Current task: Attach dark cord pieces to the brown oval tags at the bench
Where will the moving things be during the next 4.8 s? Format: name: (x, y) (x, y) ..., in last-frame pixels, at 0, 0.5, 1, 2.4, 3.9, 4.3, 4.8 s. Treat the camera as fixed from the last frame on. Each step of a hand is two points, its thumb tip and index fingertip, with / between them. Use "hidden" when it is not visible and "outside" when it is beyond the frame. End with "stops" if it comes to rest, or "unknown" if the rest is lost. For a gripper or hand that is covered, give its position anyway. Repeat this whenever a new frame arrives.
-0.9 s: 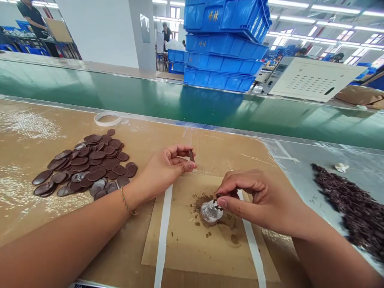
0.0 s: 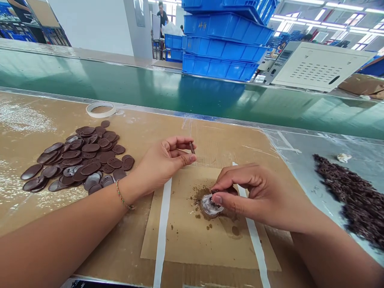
dark cord piece: (214, 198) (219, 197) (226, 196) (219, 201) (216, 199) (217, 199) (220, 201)
right hand: (210, 196)/(215, 206) (214, 190)/(215, 196) (226, 201)/(220, 202) (231, 191)/(218, 208) (218, 197)/(218, 210) (217, 199)/(214, 210) (219, 194)/(217, 208)

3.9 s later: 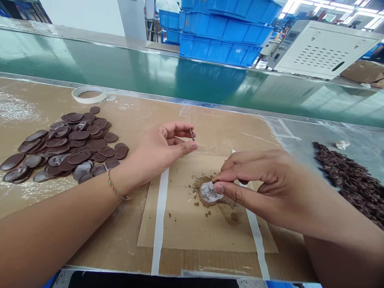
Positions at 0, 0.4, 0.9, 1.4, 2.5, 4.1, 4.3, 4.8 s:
brown oval tag: (192, 134) (192, 135) (192, 135) (192, 135) (193, 135) (202, 136) stops
dark cord piece: (216, 186) (217, 186) (220, 188) (218, 188) (219, 180) hidden (231, 182) (227, 188)
left hand: (205, 144)/(196, 129) (204, 146)/(196, 131) (203, 145)/(195, 130) (204, 145)/(195, 130) (204, 147)/(196, 129) (214, 149)/(205, 127) (212, 151)/(203, 126) (207, 148)/(201, 129)

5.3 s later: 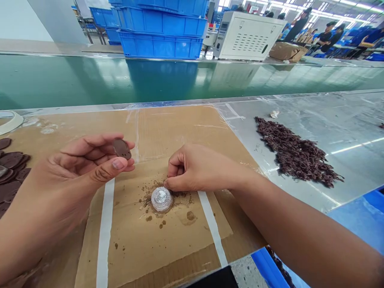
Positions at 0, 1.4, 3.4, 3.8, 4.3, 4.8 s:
brown oval tag: (122, 149) (135, 169) hidden (138, 171) (138, 179) (135, 179)
dark cord piece: (176, 191) (171, 148) (174, 170) (191, 153) (144, 178) (142, 178)
left hand: (130, 156)/(122, 141) (142, 181)/(138, 153) unknown
right hand: (172, 186)/(176, 188) (170, 137)/(165, 137) (171, 162)/(177, 163) (191, 127)/(197, 133) (149, 165)/(147, 163) (151, 169)/(149, 171)

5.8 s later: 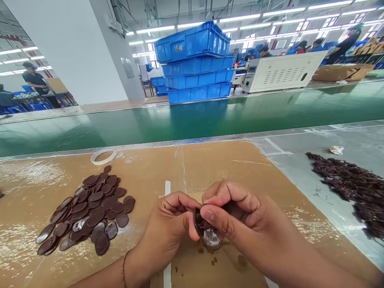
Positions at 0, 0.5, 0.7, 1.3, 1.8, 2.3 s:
brown oval tag: (199, 222) (196, 222) (196, 221) (195, 212) (196, 221) (196, 218)
dark cord piece: (204, 223) (202, 222) (202, 222) (201, 214) (201, 223) (200, 221)
left hand: (209, 212)/(199, 214) (203, 217)/(196, 211) (204, 215)/(197, 210) (203, 211)/(195, 200) (205, 211)/(195, 207) (203, 209)/(195, 205)
right hand: (201, 203)/(210, 219) (194, 208)/(209, 220) (193, 210)/(208, 222) (200, 208)/(196, 216) (198, 208)/(197, 234) (200, 208)/(202, 233)

